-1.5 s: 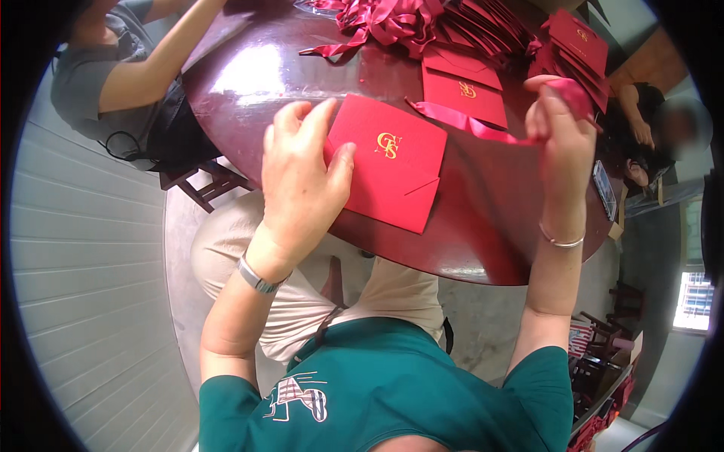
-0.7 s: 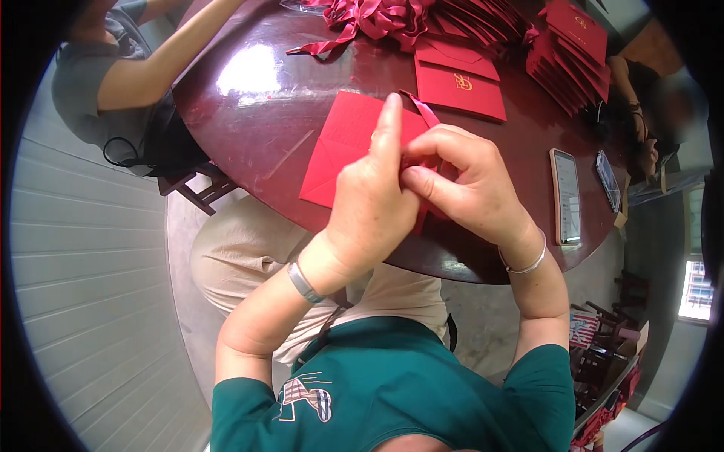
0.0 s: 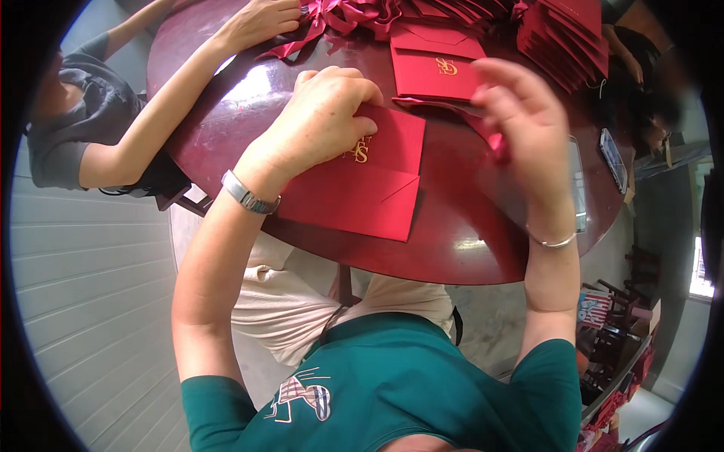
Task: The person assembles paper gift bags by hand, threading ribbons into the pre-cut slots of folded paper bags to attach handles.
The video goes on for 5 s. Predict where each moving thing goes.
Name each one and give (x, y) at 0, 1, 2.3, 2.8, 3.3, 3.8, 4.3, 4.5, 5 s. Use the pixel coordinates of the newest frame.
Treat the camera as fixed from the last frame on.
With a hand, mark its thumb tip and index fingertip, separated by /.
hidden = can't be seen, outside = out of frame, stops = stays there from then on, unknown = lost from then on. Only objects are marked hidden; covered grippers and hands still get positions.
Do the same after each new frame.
red paper gift bag with gold logo: (356, 175) (386, 176) (388, 191) (386, 194) (385, 190) (391, 195) (397, 205) (397, 203) (405, 197)
red satin ribbon: (481, 127) (403, 113) (393, 123) (385, 98) (394, 105) (405, 113) (370, 106) (362, 113) (428, 142)
left hand: (367, 122)/(372, 106) (381, 126)/(396, 114) (380, 140)/(388, 127) (370, 142)/(375, 127) (360, 128)/(378, 119) (380, 119)/(390, 110) (316, 71)/(318, 65) (307, 66)/(305, 55) (350, 176)/(344, 155)
right hand: (491, 88)/(476, 64) (419, 114)/(416, 108) (410, 125)/(406, 121) (393, 125)/(392, 120) (395, 125)/(389, 106) (399, 143)/(409, 116) (407, 152)/(414, 130) (402, 148)/(408, 127) (397, 98)/(407, 89)

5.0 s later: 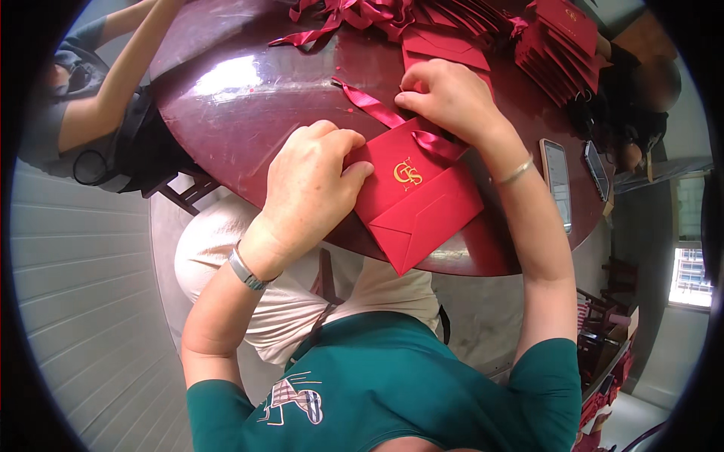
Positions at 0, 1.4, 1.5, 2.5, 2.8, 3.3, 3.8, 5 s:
red paper gift bag with gold logo: (411, 190) (408, 202) (407, 203) (407, 198) (402, 185) (391, 181) (395, 203) (395, 180)
red satin ribbon: (430, 141) (437, 199) (438, 198) (437, 186) (395, 96) (382, 97) (363, 98) (370, 81)
left hand: (358, 166)/(354, 145) (392, 177)/(396, 150) (391, 175)/(400, 150) (381, 159)/(389, 142) (380, 133)/(386, 124) (365, 148)/(380, 135) (373, 154)/(376, 134) (355, 119)/(372, 108)
right hand: (406, 97)/(414, 90) (409, 122)/(408, 115) (408, 119)/(406, 112) (408, 105)/(408, 97) (415, 151)/(408, 140) (406, 146)/(399, 138) (391, 145)/(389, 142) (386, 142)/(382, 117)

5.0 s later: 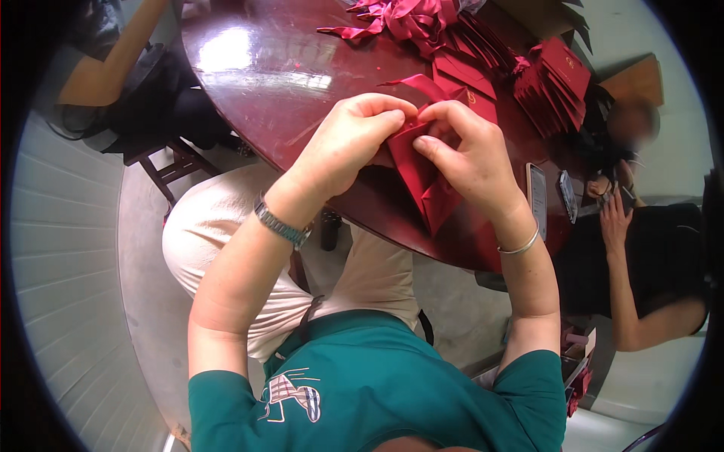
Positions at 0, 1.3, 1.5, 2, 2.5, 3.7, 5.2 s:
red paper gift bag with gold logo: (425, 175) (427, 184) (433, 190) (422, 187) (411, 182) (411, 161) (415, 167)
red satin ribbon: (421, 88) (433, 105) (420, 155) (417, 148) (395, 139) (413, 111) (403, 98)
left hand: (404, 116)/(414, 111) (388, 87)/(424, 64) (391, 126)/(434, 100) (400, 106)/(403, 100) (384, 70)/(390, 65) (375, 63)/(383, 76) (384, 77)/(388, 87)
right hand: (422, 142)/(423, 120) (429, 159)/(443, 138) (453, 143)/(458, 116) (456, 129)/(459, 138) (452, 123)/(454, 130) (456, 117)/(456, 120) (433, 133)/(429, 128)

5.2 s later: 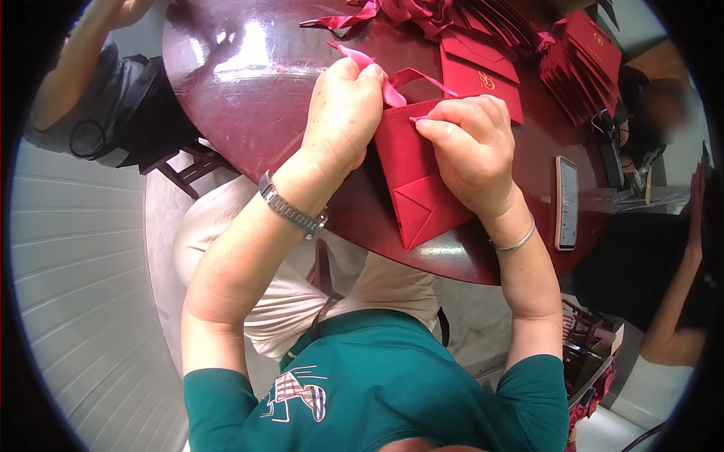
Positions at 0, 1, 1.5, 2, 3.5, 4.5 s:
red paper gift bag with gold logo: (421, 169) (443, 161) (433, 159) (422, 171) (423, 187) (443, 167)
red satin ribbon: (402, 90) (427, 112) (415, 105) (388, 118) (388, 112) (388, 112)
red satin ribbon: (339, 21) (339, 21) (339, 21) (339, 21) (322, 24) (628, 206)
left hand: (376, 68)/(385, 78) (393, 75)/(388, 64) (369, 64)/(380, 77) (367, 63)/(401, 83) (308, 73)/(310, 60) (453, 225)/(465, 163)
right hand: (437, 131)/(429, 128) (495, 97)/(493, 84) (471, 99)/(471, 82) (456, 111)/(451, 91) (332, 30)/(334, 17) (700, 208)/(696, 190)

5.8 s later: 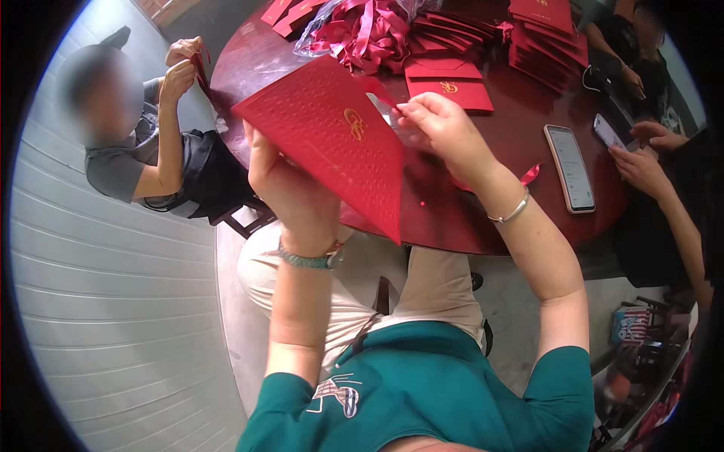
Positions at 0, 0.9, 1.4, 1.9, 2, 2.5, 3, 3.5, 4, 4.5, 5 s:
red paper gift bag with gold logo: (334, 141) (398, 143) (402, 165) (405, 168) (407, 170) (410, 171) (413, 175) (416, 178) (415, 176) (413, 178) (414, 181)
red satin ribbon: (376, 90) (359, 88) (382, 88) (371, 89) (367, 90) (363, 94) (366, 98) (371, 97) (362, 101) (361, 106) hidden
red satin ribbon: (469, 186) (456, 129) (409, 113) (398, 111) (397, 112) (400, 118) (404, 117) (457, 169) (453, 179) (488, 186) hidden
left hand: (270, 122)/(281, 101) (376, 115)/(365, 107) (394, 123)/(395, 110) (395, 124)/(401, 116) (396, 126)/(403, 118) (397, 124)/(404, 114) (402, 127)/(407, 119) (396, 127)/(402, 124) (395, 124)/(403, 115) (393, 127)/(407, 116) (398, 126)/(403, 127)
right hand: (408, 105)/(402, 113) (448, 77)/(445, 83) (422, 122)/(423, 117) (416, 119)/(418, 114) (417, 120)/(418, 115) (419, 122)/(419, 119) (420, 122)/(422, 119) (413, 121)/(414, 121) (412, 114)/(418, 111) (410, 124)/(410, 108) (407, 124)/(413, 112)

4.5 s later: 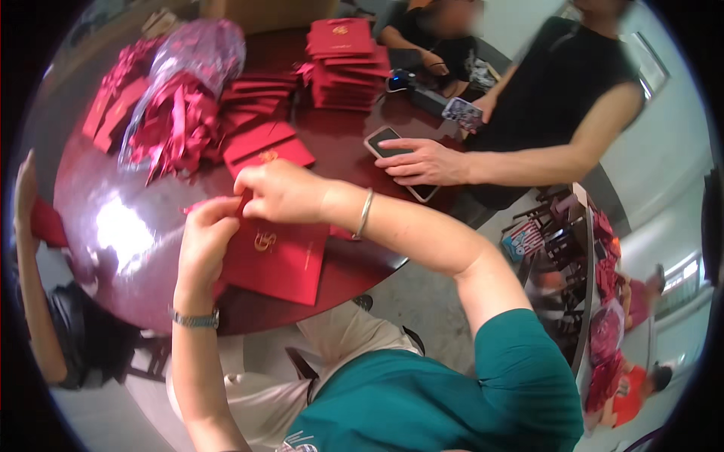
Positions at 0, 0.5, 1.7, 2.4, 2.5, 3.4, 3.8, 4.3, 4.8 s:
red paper gift bag with gold logo: (271, 258) (275, 260) (261, 269) (253, 273) (252, 268) (249, 258) (246, 254) (251, 252) (251, 250)
red satin ribbon: (195, 208) hidden (206, 198) hidden hidden (180, 211) (181, 208) (188, 207) (196, 207)
red satin ribbon: (340, 233) hidden (321, 263) hidden hidden (266, 201) (282, 196) (249, 176) (253, 210)
left hand: (234, 220)/(241, 203) (238, 216)/(242, 215) (220, 223)/(208, 205) (221, 218)/(224, 207) (221, 217)/(223, 207) (217, 209)/(218, 203) (213, 209)/(215, 203) (220, 205)/(218, 201) (203, 250)/(194, 240)
right hand: (248, 210)/(242, 194) (247, 212)/(247, 198) (245, 207)/(242, 194) (237, 223)/(231, 203) (238, 223)/(233, 203) (308, 204)/(303, 190) (340, 180)/(329, 174) (264, 157)/(266, 161) (238, 165)/(228, 160)

